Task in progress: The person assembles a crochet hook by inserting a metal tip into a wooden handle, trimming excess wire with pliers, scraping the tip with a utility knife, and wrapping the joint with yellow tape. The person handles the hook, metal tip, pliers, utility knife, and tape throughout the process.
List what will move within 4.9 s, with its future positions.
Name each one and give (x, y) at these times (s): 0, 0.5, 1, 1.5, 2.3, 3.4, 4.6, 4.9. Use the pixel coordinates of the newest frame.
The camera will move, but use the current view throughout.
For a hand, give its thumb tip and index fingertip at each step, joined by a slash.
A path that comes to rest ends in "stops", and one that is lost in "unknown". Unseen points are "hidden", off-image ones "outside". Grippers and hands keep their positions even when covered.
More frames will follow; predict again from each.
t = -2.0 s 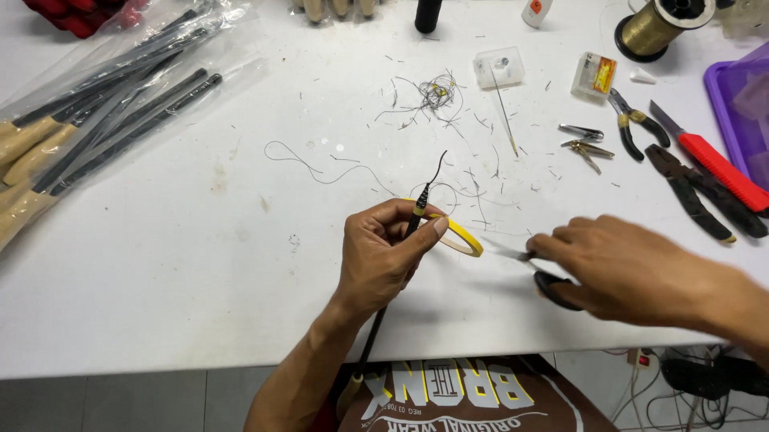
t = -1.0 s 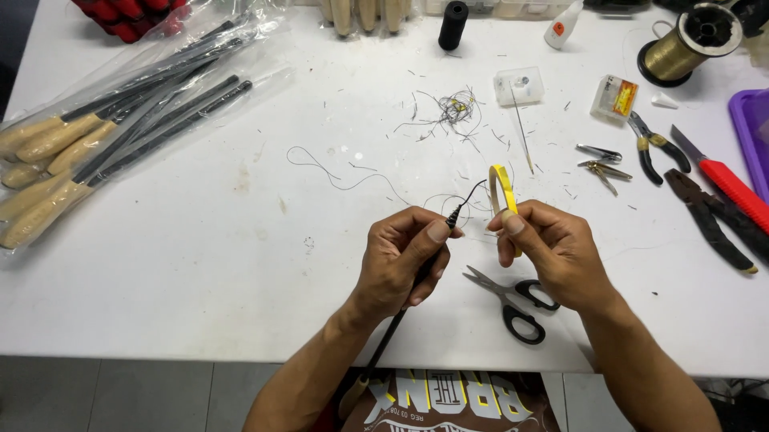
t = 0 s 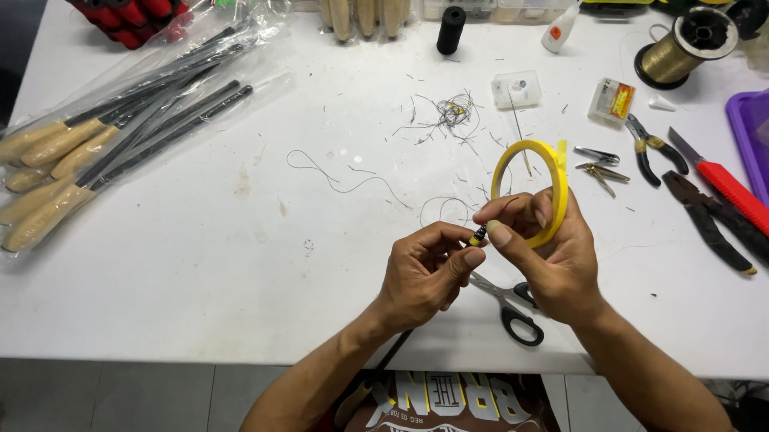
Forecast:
black rod with thin tip and wooden handle: (470, 245) (476, 244) (474, 244) (495, 243) (460, 216) (455, 264) stops
yellow tape roll: (529, 193) (536, 189) (534, 189) (582, 165) (538, 216) (525, 239) stops
left hand: (476, 250)/(481, 242) (483, 250)/(485, 242) (483, 250)/(484, 240) (488, 235)/(481, 257) (470, 224)/(471, 217) (482, 241)/(483, 213) stops
right hand: (498, 230)/(532, 219) (527, 209)/(549, 210) (502, 230)/(549, 211) (541, 201)/(604, 190) (585, 229)/(553, 242) (559, 254)/(543, 247) stops

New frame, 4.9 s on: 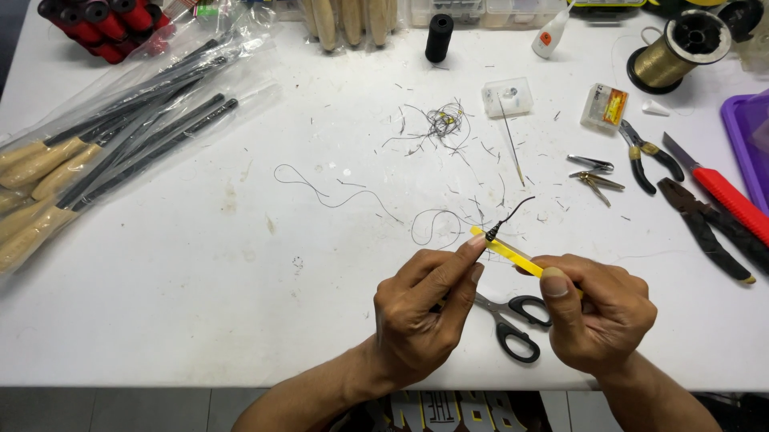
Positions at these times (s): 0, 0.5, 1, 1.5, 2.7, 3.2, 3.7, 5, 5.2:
black rod with thin tip and wooden handle: (446, 296) (441, 299) (478, 262) (484, 263) (479, 260) (489, 273) (496, 291) (450, 291) (440, 291)
yellow tape roll: (519, 258) (526, 249) (530, 240) (531, 242) (534, 246) (526, 251) (516, 260) (510, 255) (503, 257)
left hand: (472, 269)/(475, 240) (470, 271)/(473, 240) (475, 276)/(483, 242) (476, 272)/(488, 248) (481, 271)/(482, 270) (479, 278)/(500, 291) (484, 288)/(500, 319) (484, 271)/(479, 290) (474, 266)/(479, 282)
right hand: (552, 276)/(535, 269) (535, 260)/(529, 268) (521, 248)/(529, 258) (522, 253)/(532, 265) (531, 260)/(535, 276) (525, 266)/(529, 282) (521, 276)/(518, 289) (521, 280)/(508, 280) (512, 279)/(493, 273)

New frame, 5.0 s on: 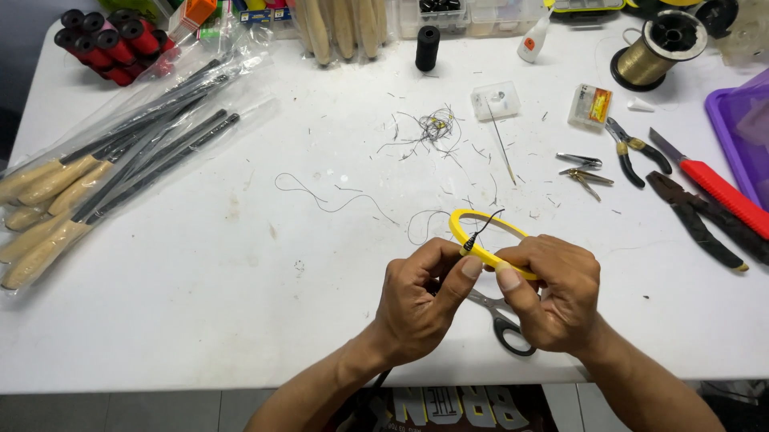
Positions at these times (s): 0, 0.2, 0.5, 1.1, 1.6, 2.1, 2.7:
black rod with thin tip and wooden handle: (440, 281) (430, 281) (432, 270) (420, 266) (425, 266) (435, 266) (454, 276)
yellow tape roll: (495, 245) (489, 247) (484, 256) (471, 267) (494, 258) (485, 253) (509, 264)
black-handled scissors: (499, 310) (499, 310) (499, 310) (499, 313) (601, 271) (574, 231) (537, 242)
left hand: (471, 260)/(468, 280) (460, 255)/(468, 271) (456, 250)/(455, 249) (448, 254)/(448, 252) (452, 257)/(450, 253) (460, 259)/(459, 255) (484, 267)/(481, 266)
right hand: (506, 267)/(495, 269) (498, 267)/(481, 263) (488, 266)/(471, 254) (522, 343)/(503, 304) (638, 295)/(595, 246) (622, 262)/(562, 204) (603, 216)/(579, 236)

